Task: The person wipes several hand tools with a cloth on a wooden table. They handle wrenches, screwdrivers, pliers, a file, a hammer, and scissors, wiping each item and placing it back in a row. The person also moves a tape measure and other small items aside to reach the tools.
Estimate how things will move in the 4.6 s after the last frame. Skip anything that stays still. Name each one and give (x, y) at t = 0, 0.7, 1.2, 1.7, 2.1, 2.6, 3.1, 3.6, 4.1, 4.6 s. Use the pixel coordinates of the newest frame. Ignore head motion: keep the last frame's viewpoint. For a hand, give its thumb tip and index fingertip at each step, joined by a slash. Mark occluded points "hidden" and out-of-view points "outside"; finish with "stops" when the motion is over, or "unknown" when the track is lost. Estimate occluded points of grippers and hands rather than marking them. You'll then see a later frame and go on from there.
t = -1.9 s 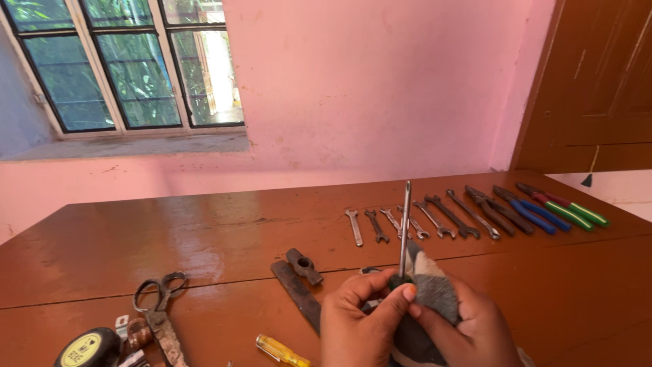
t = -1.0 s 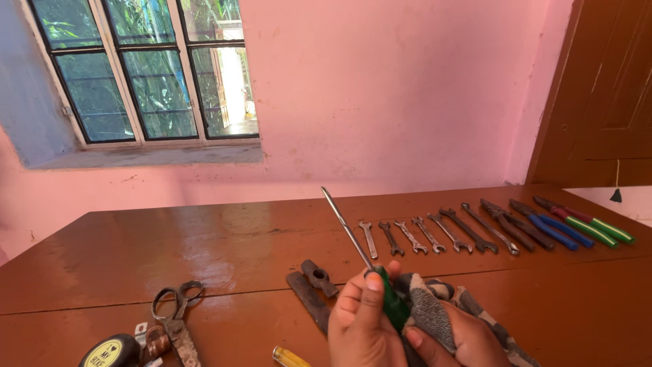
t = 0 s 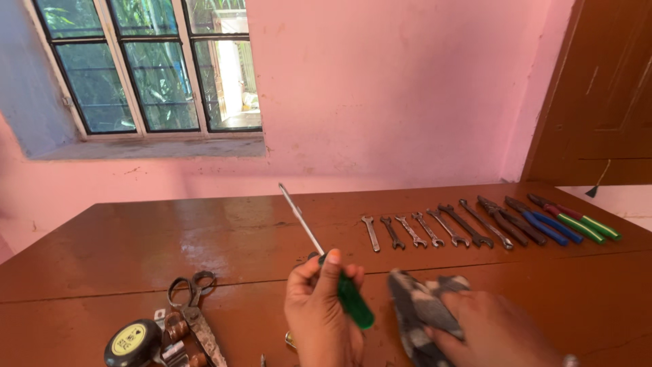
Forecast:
green-handled screwdriver: (326, 261) (336, 251) (359, 232) (359, 234) (353, 230) stops
grey striped cloth: (426, 311) (441, 310) (441, 310) (441, 310) (441, 310) (441, 310) (441, 310) (441, 310) (441, 310) (450, 330)
yellow tester screwdriver: (289, 339) (289, 339) (289, 339) (289, 339) (289, 339) (289, 339) (289, 339) (315, 331) (312, 273) (320, 256)
flat dark metal file: (332, 302) (332, 302) (332, 302) (332, 302) (332, 302) (302, 283) (356, 321) (376, 340) stops
rusty hammer head: (327, 269) (327, 269) (327, 269) (327, 269) (327, 269) (313, 268) (331, 283) (351, 300) (374, 319) (374, 319)
left hand: (329, 254)/(322, 262) (335, 255)/(338, 256) (315, 257)/(313, 252) (302, 253)/(307, 251) (275, 253)/(281, 246) (258, 255)/(264, 249) (218, 256)/(230, 245) (254, 249)/(267, 241) (323, 256)/(334, 264) (320, 260)/(334, 266)
right hand: (438, 338)/(457, 323) (351, 300)/(347, 291) (366, 251)/(382, 251) (362, 251)/(380, 252) (339, 247)/(349, 235) (318, 300)/(324, 282) (358, 326)/(379, 314) (337, 342)/(344, 334) (363, 286)/(366, 272) (447, 268)/(463, 270)

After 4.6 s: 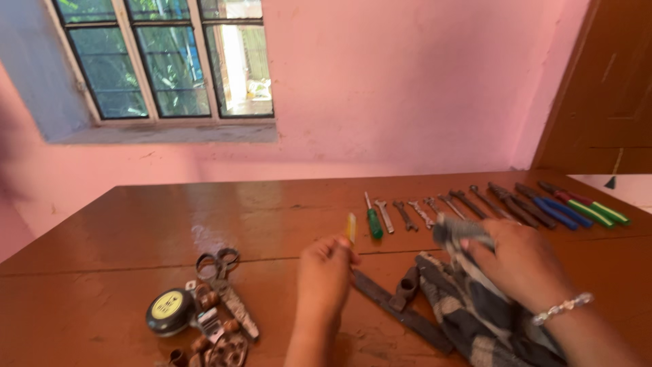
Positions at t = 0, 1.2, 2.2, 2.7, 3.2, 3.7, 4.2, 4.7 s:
grey striped cloth: (474, 301) (444, 270) (479, 304) (450, 313) (440, 298) (433, 289) (515, 283) (515, 283)
yellow tester screwdriver: (351, 232) (409, 290) (397, 243) (394, 260) (324, 230) (356, 237) (337, 208) (361, 215)
left hand: (346, 237)/(358, 244) (410, 255)/(414, 257) (404, 243)/(399, 243) (370, 227)/(376, 222) (274, 226)/(281, 227) (315, 223)/(320, 223) (348, 231)/(334, 226) (364, 254)/(346, 230)
right hand: (467, 247)/(481, 249) (434, 244)/(423, 256) (410, 265)/(414, 271) (408, 281)/(395, 273) (411, 271)/(411, 258) (427, 271)/(428, 245) (441, 246)/(451, 229) (361, 224)/(366, 233)

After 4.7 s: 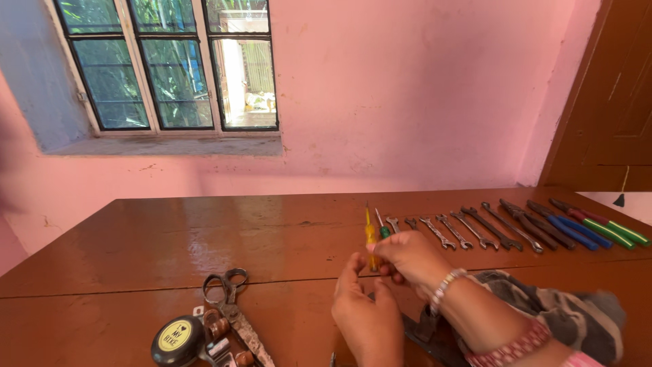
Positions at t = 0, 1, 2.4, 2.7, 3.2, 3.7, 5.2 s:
grey striped cloth: (540, 316) (540, 316) (517, 344) (518, 336) (469, 325) (489, 324) (476, 335)
black-handled screwdriver: hidden hidden (392, 302) (412, 293) (448, 320) hidden (401, 273)
left hand: (375, 280)/(355, 254) (308, 260)/(297, 251) (376, 278)/(391, 277) (411, 282)/(411, 271) (446, 294)/(464, 288) (401, 285)/(403, 286) (389, 271)/(400, 275)
right hand: (370, 246)/(375, 256) (360, 231)/(376, 232) (494, 313)/(515, 290) (492, 258)/(492, 270) (468, 250)/(459, 252) (426, 282)/(418, 263) (419, 307)/(409, 291)

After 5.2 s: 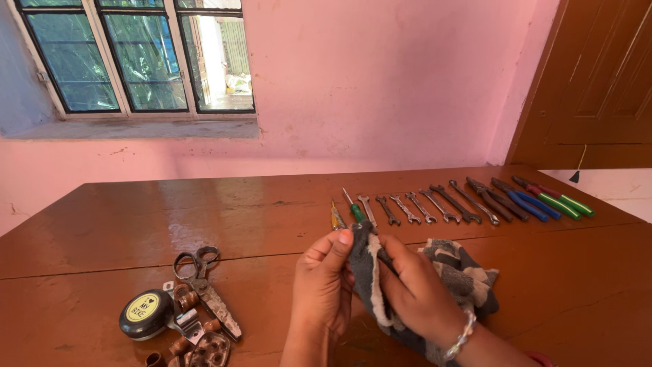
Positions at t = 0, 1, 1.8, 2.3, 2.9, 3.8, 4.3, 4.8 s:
green-handled screwdriver: (354, 208) (354, 208) (354, 208) (354, 208) (354, 208) (350, 199) (345, 187) (307, 208)
grey striped cloth: (423, 285) (422, 297) (412, 297) (409, 292) (461, 295) (443, 256) stops
black-handled screwdriver: (357, 232) (348, 232) (309, 232) (328, 231) (331, 243) (278, 227) (273, 225) (274, 221)
left hand: (344, 231)/(355, 235) (345, 231)/(356, 218) (289, 229)/(297, 221) (323, 229)/(330, 227) (313, 230)/(321, 239) (270, 221)/(273, 217) (269, 227)/(267, 215) (279, 220)/(274, 214)
right hand: (370, 262)/(363, 249) (379, 256)/(366, 251) (374, 260)/(366, 258) (363, 278)/(363, 267) (453, 243)/(472, 233) (360, 215)/(364, 213) (348, 211)/(358, 212) (305, 228)/(318, 225)

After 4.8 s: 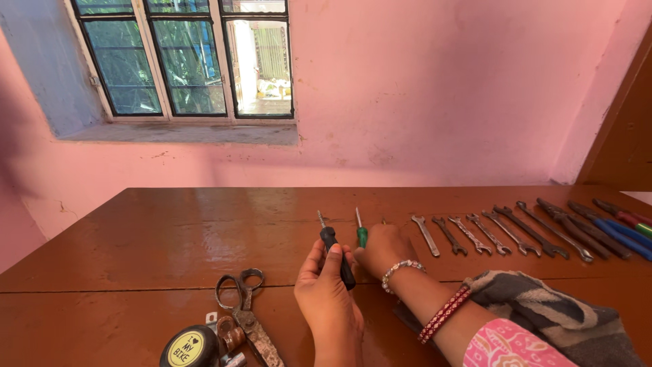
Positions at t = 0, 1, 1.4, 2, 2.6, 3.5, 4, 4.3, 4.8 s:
grey striped cloth: (545, 311) (545, 311) (545, 311) (545, 311) (545, 311) (545, 311) outside outside (585, 350)
black-handled screwdriver: (335, 252) (369, 249) (418, 228) (409, 236) (405, 235) (415, 238) stops
flat dark metal file: (411, 318) (411, 318) (411, 318) (411, 318) (411, 318) (411, 318) (411, 318) (443, 344) (450, 358)
left hand: (334, 247)/(326, 238) (359, 250)/(361, 234) (359, 247)/(350, 234) (355, 246)/(349, 234) (355, 247)/(349, 236) (438, 271)/(429, 253) (427, 317)/(414, 293) (421, 336)/(415, 306) outside/(451, 345)
right hand: (357, 254)/(372, 251) (372, 263)/(374, 266) (413, 238)/(428, 246) (406, 247)/(423, 244) (400, 243)/(416, 242) (526, 279)/(534, 270) (522, 299)/(530, 298) (580, 276)/(576, 279) outside/(638, 273)

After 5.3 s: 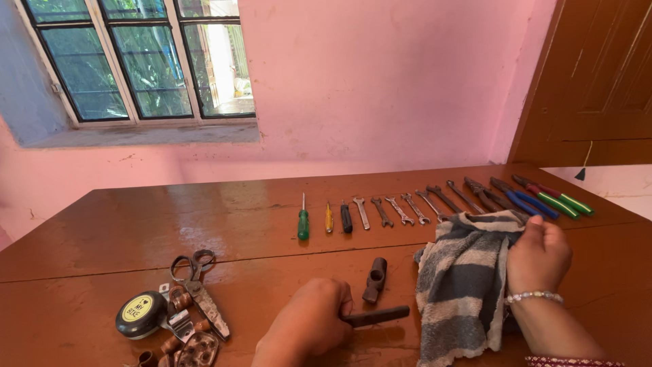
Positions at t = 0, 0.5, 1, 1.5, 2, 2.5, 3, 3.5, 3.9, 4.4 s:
grey striped cloth: (464, 285) (410, 277) (407, 289) (404, 281) (419, 275) (438, 289) (428, 280) (408, 278) stops
flat dark metal file: (357, 320) (359, 270) (371, 287) (345, 254) (374, 263) (418, 285) (418, 279) (402, 267) (382, 267) (335, 250)
left hand: (343, 330)/(339, 317) (368, 273)/(377, 263) (372, 267)/(388, 250) (329, 244)/(346, 227) (350, 256)/(370, 245) (414, 305)/(427, 280) (419, 290)/(410, 262) (397, 262)/(396, 246) (370, 256)/(393, 257) (317, 243)/(336, 237)
right hand: (535, 218)/(524, 228) (418, 250)/(415, 240) (394, 243)/(405, 223) (345, 302)/(345, 278) (362, 286)/(365, 269) (466, 216)/(460, 216) (447, 226)/(441, 224) (418, 240)/(410, 242) (383, 258)/(388, 246) (359, 302)/(356, 282)

